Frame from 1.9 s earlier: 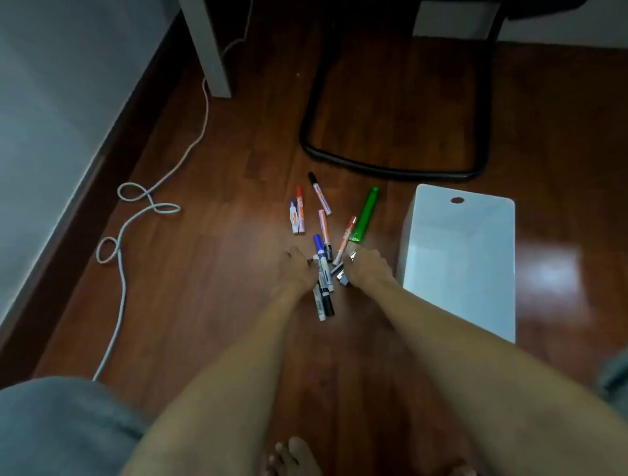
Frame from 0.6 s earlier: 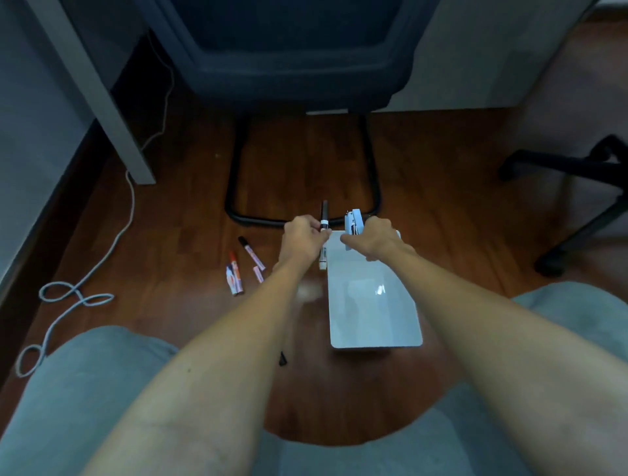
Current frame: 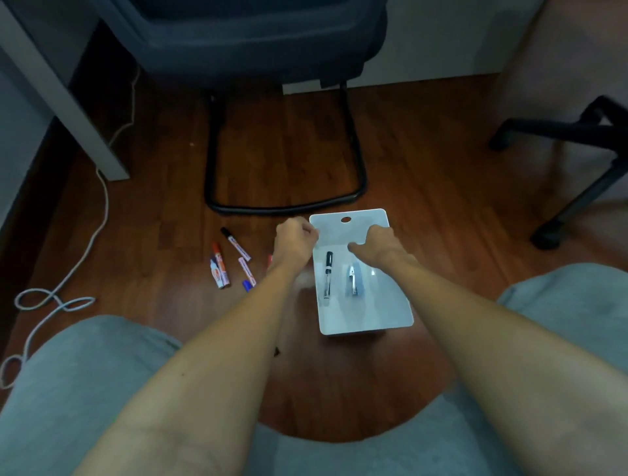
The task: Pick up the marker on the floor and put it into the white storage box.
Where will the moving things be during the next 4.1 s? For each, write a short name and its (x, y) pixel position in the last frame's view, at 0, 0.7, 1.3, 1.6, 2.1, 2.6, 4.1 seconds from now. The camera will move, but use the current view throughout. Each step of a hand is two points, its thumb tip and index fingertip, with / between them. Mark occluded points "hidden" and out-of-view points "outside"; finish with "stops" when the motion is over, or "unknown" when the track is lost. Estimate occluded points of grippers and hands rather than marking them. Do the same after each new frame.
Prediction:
white marker with black cap: (268, 340) (268, 340) (250, 324) (230, 274) (313, 220) (359, 278) (359, 278)
white marker with blue cap: (250, 305) (250, 305) (257, 303) (247, 261) (341, 208) (372, 284) (372, 284)
pink-orange marker with black cap: (246, 271) (246, 271) (246, 271) (246, 271) (246, 271) (246, 271) (265, 278)
marker with red cap: (262, 275) (262, 275) (262, 275) (262, 275) (262, 275) (262, 275) (282, 273)
left hand: (317, 229)/(314, 235) (253, 306)/(244, 310) (262, 330)/(253, 340) (241, 281)/(239, 291) (317, 234)/(312, 240) (317, 241)/(309, 250) (278, 275)/(267, 290)
right hand: (348, 243)/(362, 239) (269, 285)/(274, 280) (266, 321)/(274, 310) (251, 282)/(265, 281) (345, 236)/(355, 238) (345, 245)/(358, 251) (278, 277)/(288, 274)

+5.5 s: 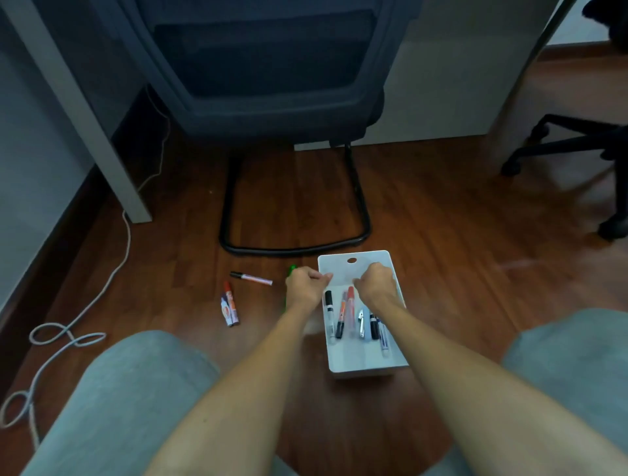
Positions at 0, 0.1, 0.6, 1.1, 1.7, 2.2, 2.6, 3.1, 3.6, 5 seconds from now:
green tube: (292, 269) (292, 269) (292, 269) (281, 285) (272, 283) (324, 250) (356, 279) (326, 294) stops
white and blue correction pen: (227, 311) (227, 311) (227, 308) (226, 305) (229, 294) (305, 247) (346, 292) hidden hidden hidden
marker with red cap: (232, 301) (232, 301) (232, 301) (232, 301) (232, 301) (232, 301) (232, 301) (230, 300) (228, 299) (324, 246)
pink-orange marker with black cap: (251, 278) (251, 278) (251, 278) (251, 278) (251, 278) (251, 278) (251, 278) (251, 278) (245, 278) (351, 249)
left hand: (332, 274)/(326, 283) (313, 266)/(308, 276) (233, 285)/(231, 291) (237, 307)/(233, 318) (238, 304)/(236, 315) (312, 256)/(306, 263) (348, 281)/(344, 287) (259, 256)/(257, 264) (245, 301)/(234, 313) (330, 264)/(327, 267)
right hand: (353, 279)/(362, 279) (342, 268)/(349, 273) (280, 277)/(289, 280) (286, 304)/(301, 301) (282, 299)/(293, 299) (335, 270)/(339, 277) (366, 289)/(374, 301) (304, 246)/(307, 264) (261, 284)/(271, 280) (353, 271)/(356, 279)

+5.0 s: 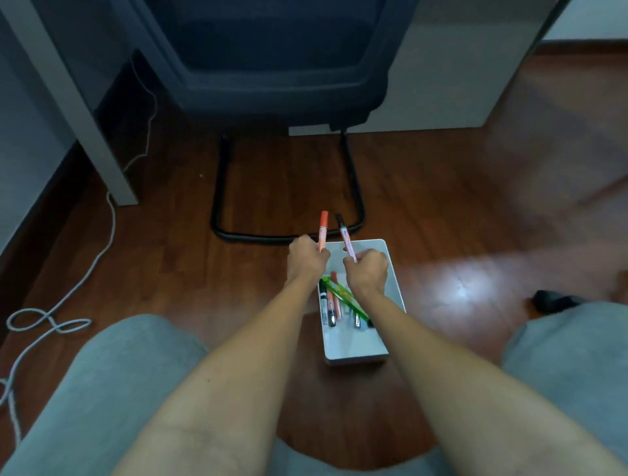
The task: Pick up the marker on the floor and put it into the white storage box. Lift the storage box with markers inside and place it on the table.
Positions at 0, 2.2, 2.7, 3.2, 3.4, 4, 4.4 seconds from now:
marker with red cap: (323, 233) outside stops
pink-orange marker with black cap: (346, 238) outside stops
white storage box: (359, 302) hidden hidden outside hidden hidden hidden

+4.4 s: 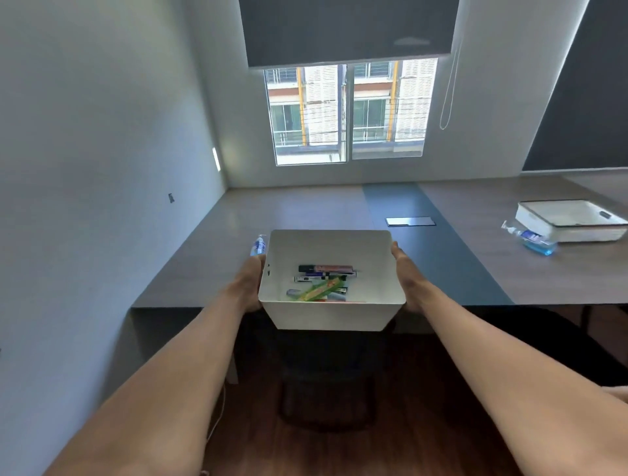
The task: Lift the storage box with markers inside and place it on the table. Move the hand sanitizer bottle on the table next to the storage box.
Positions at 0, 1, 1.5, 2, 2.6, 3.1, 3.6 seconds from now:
white storage box: (331, 279) (311, 208) (315, 222) (314, 237) stops
left hand: (276, 261)/(292, 264) (277, 202)/(284, 203) (288, 215)/(297, 216) (289, 226)/(299, 229) (273, 209)/(266, 212) (246, 220)/(239, 223) (254, 247)/(252, 256)
right hand: (392, 239)/(378, 249) (346, 185)/(348, 197) (343, 208)/(340, 221) (341, 224)/(340, 240) (325, 206)/(335, 205) (274, 216)/(281, 214) (262, 247)/(267, 253)

